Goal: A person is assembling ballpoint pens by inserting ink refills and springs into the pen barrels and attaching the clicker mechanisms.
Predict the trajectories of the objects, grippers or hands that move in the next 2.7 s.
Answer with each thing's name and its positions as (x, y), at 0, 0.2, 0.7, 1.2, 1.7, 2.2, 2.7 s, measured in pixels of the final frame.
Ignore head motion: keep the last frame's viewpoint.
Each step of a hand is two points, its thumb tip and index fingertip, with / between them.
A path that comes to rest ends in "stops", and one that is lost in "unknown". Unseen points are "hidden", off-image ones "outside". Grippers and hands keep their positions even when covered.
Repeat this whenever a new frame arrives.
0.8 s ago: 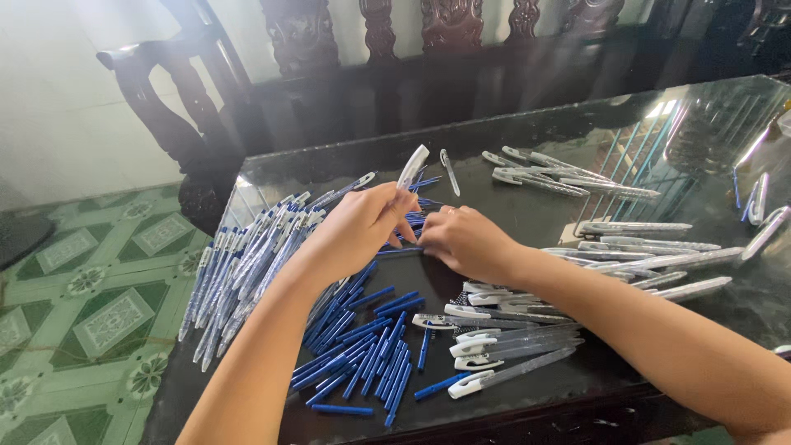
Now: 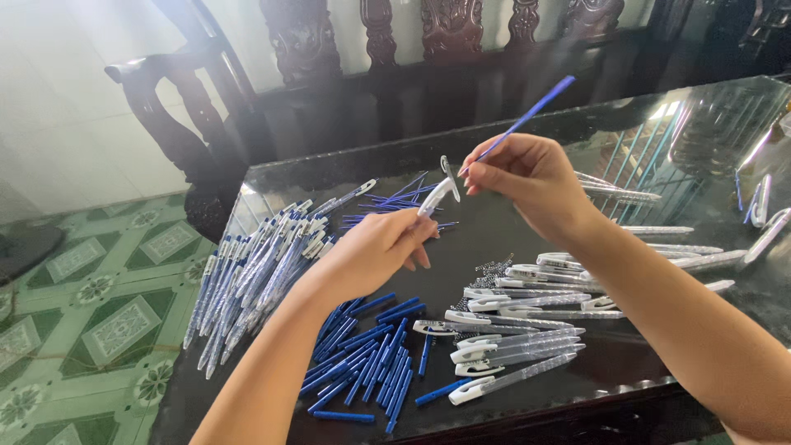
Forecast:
clear pen barrel with white clip: (417, 219) (419, 220) (403, 240) (359, 229) (352, 236) (352, 239) hidden
thin blue ink refill: (518, 125) (506, 131) (485, 165) (396, 135) (358, 122) (348, 130) (425, 184)
short blue plastic tube: (373, 303) (373, 303) (373, 303) (373, 303) (374, 304) (391, 294) (468, 163)
left hand: (428, 226)/(425, 251) (428, 227)/(426, 253) (436, 189)/(455, 216) (367, 159)/(389, 182) (350, 146)/(369, 163) (352, 155)/(363, 173) (402, 196)/(415, 204)
right hand: (462, 171)/(465, 166) (459, 177)/(458, 173) (445, 214)/(438, 200) (412, 252)/(400, 218) (387, 305)/(397, 299) (400, 309)/(406, 294) (467, 175)/(462, 130)

